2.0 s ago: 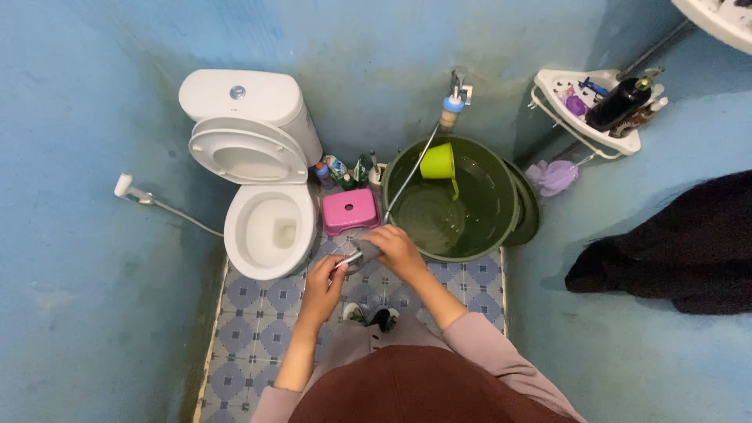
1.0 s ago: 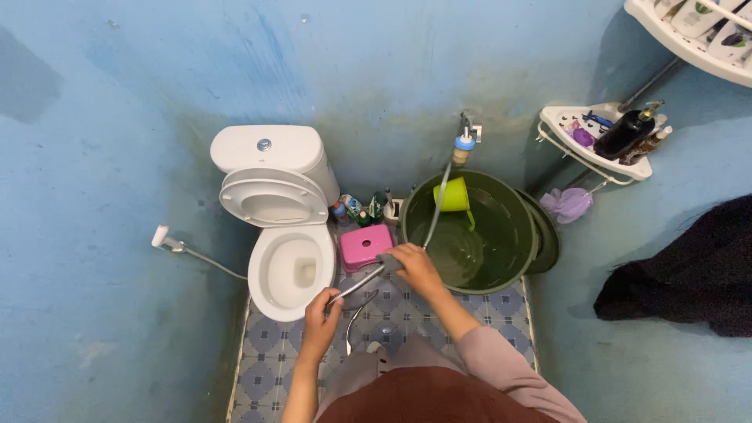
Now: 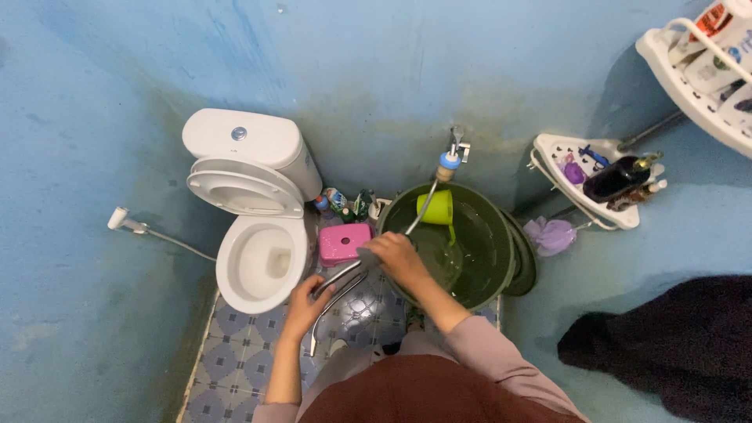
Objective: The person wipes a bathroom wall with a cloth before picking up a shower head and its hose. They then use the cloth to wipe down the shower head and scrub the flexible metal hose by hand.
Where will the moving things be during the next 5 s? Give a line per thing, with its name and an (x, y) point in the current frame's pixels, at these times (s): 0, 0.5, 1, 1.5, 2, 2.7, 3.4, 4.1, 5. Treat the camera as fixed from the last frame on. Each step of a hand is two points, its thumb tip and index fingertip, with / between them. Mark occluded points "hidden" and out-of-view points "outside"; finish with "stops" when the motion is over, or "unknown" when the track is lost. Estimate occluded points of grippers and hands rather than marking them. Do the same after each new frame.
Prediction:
flexible metal shower hose: (336, 277) (360, 252) (356, 252) (364, 246) (369, 238) (365, 236) (375, 228) (363, 242) (366, 243)
small grey cloth: (368, 256) (394, 234) (370, 243) (385, 228) (398, 218) (384, 224) (389, 215) (408, 199) (393, 226)
left hand: (329, 285)/(324, 286) (350, 261)/(349, 264) (350, 255)/(350, 257) (361, 252)/(357, 255) (364, 246)/(361, 247) (369, 240)/(365, 239) (381, 230)/(377, 231) (361, 243)/(359, 246) (363, 241)/(360, 243)
right hand: (378, 259)/(363, 246) (402, 242)/(387, 225) (382, 244)/(365, 231) (397, 233)/(379, 218) (405, 224)/(388, 211) (392, 228)/(378, 217) (397, 210)/(384, 207) (413, 187)/(415, 187) (401, 214)/(401, 214)

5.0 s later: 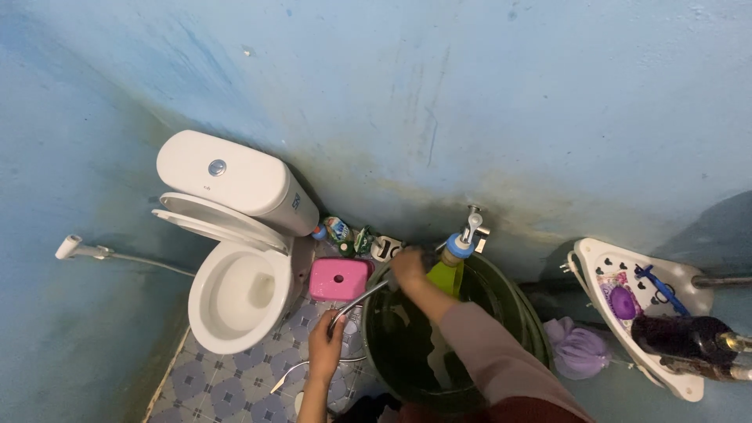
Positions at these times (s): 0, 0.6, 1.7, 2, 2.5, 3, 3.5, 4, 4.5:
small grey cloth: (391, 278) (411, 268) (375, 280) (382, 273) (373, 281) (398, 264) (361, 291) (397, 267) (378, 282)
right hand: (402, 267)/(402, 265) (418, 256)/(418, 256) (385, 269)/(382, 268) (391, 264)/(386, 261) (384, 274)/(380, 271) (408, 256)/(403, 253) (379, 281)/(370, 275) (409, 260)/(405, 255) (394, 276)/(384, 270)

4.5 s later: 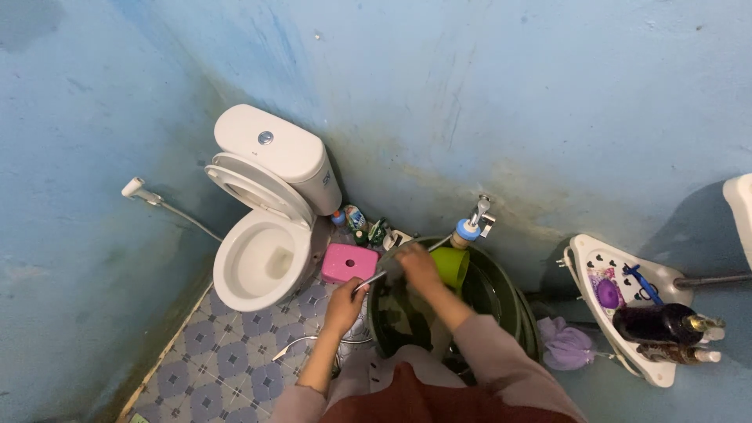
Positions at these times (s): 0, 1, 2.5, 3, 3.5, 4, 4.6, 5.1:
flexible metal shower hose: (369, 281) (362, 283) (369, 291) (368, 297) (351, 302) (334, 309) (331, 304) (348, 296)
small grey cloth: (391, 266) (378, 274) (391, 277) (406, 269) (401, 269) (348, 305) (341, 303) (379, 278)
left hand: (365, 286)/(362, 285) (364, 286)/(360, 282) (367, 296)/(363, 293) (362, 306)/(356, 307) (339, 319)/(334, 317) (335, 313)/(333, 306) (337, 307)/(336, 301) (339, 305)/(336, 301)
right hand: (406, 263)/(397, 256) (393, 264)/(386, 260) (406, 271)/(396, 264) (417, 267)/(408, 260) (413, 269)/(406, 261) (361, 296)/(347, 291) (358, 304)/(345, 289) (390, 290)/(379, 272)

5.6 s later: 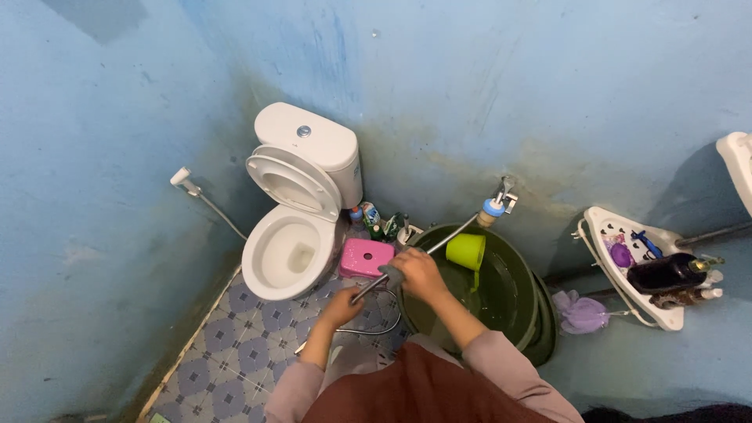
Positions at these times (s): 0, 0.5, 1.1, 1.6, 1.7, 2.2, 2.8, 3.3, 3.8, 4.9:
flexible metal shower hose: (368, 288) (346, 281) (349, 279) (342, 280) (347, 276) (335, 287) (347, 283) (354, 278) (339, 289) (326, 287)
small grey cloth: (391, 274) (367, 271) (397, 262) (364, 272) (383, 264) (343, 281) (370, 273) (400, 260) (349, 283) (335, 282)
left hand: (363, 304)/(360, 301) (339, 292)/(334, 289) (339, 290)/(335, 287) (339, 286)/(335, 285) (338, 287)/(334, 284) (341, 288)/(337, 284) (344, 289)/(340, 285) (342, 290)/(339, 286) (346, 291)/(343, 287) (333, 288)/(330, 284)
right hand: (402, 280)/(390, 265) (380, 282)/(366, 262) (400, 268)/(389, 254) (377, 282)/(359, 261) (392, 277)/(378, 255) (364, 288)/(348, 268) (374, 281)/(366, 262) (404, 269)/(391, 252) (362, 285)/(348, 271) (354, 280)/(335, 266)

